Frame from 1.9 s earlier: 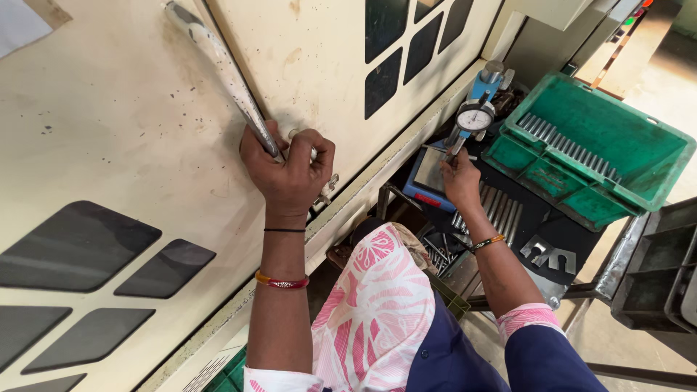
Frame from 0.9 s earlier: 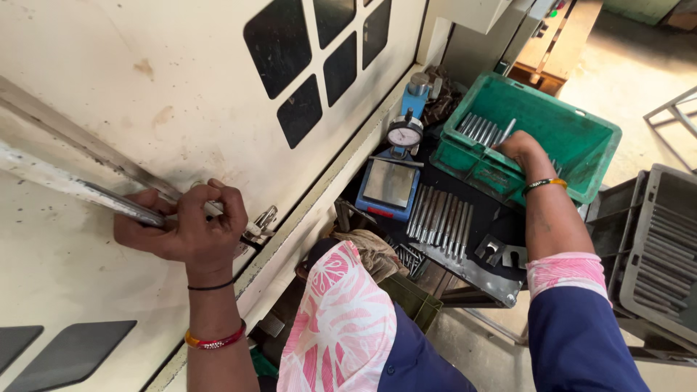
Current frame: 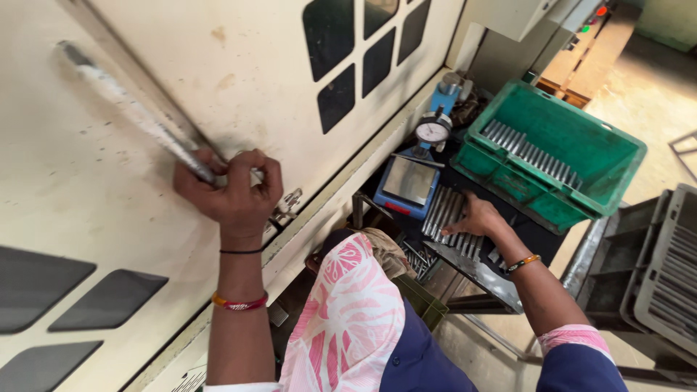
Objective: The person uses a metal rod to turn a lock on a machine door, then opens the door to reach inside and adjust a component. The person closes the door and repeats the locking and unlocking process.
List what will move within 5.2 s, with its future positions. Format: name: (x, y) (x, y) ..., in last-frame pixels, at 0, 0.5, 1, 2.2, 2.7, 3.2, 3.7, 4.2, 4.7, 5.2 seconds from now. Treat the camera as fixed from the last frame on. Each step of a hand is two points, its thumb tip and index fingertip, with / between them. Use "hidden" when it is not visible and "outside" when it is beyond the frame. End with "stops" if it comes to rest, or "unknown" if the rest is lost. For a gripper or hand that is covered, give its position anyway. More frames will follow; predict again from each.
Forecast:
dark steel rod with a bright end: hidden (457, 222) (384, 204) (193, 182) (214, 173) (179, 192) (163, 190) (155, 199) (162, 191) (162, 192)
left hand: (248, 154)/(251, 159) (251, 164)/(247, 171) (173, 191)/(122, 191) unknown
right hand: (446, 236)/(468, 193) (442, 217)/(457, 205) (389, 155)/(381, 152) (158, 192)/(139, 156) (185, 181)/(176, 153) (138, 194)/(118, 156) (120, 193)/(108, 188) (110, 203)/(87, 186) (120, 197)/(105, 183) (119, 198)/(103, 185)

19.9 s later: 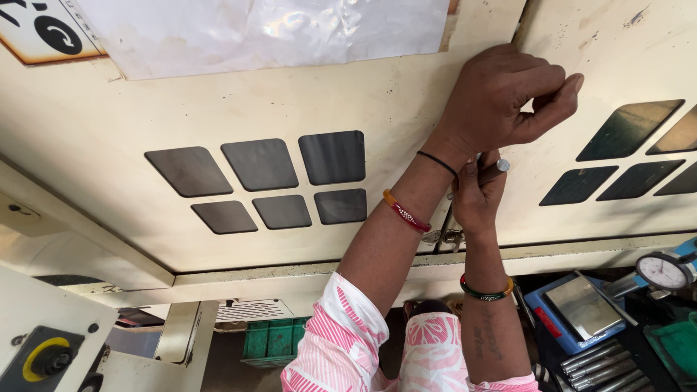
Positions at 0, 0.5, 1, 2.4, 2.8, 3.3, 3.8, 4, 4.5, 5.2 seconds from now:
left hand: (579, 82)/(550, 107) (578, 82)/(546, 107) (578, 80)/(547, 105) (579, 89)/(545, 109) (578, 120)/(550, 126) (565, 119)/(539, 136) stops
right hand: (469, 154)/(464, 141) (469, 154)/(462, 144) (470, 154)/(462, 148) (470, 158)/(464, 158) (468, 162)/(474, 141) (465, 163)/(471, 143) (464, 164)/(461, 148) stops

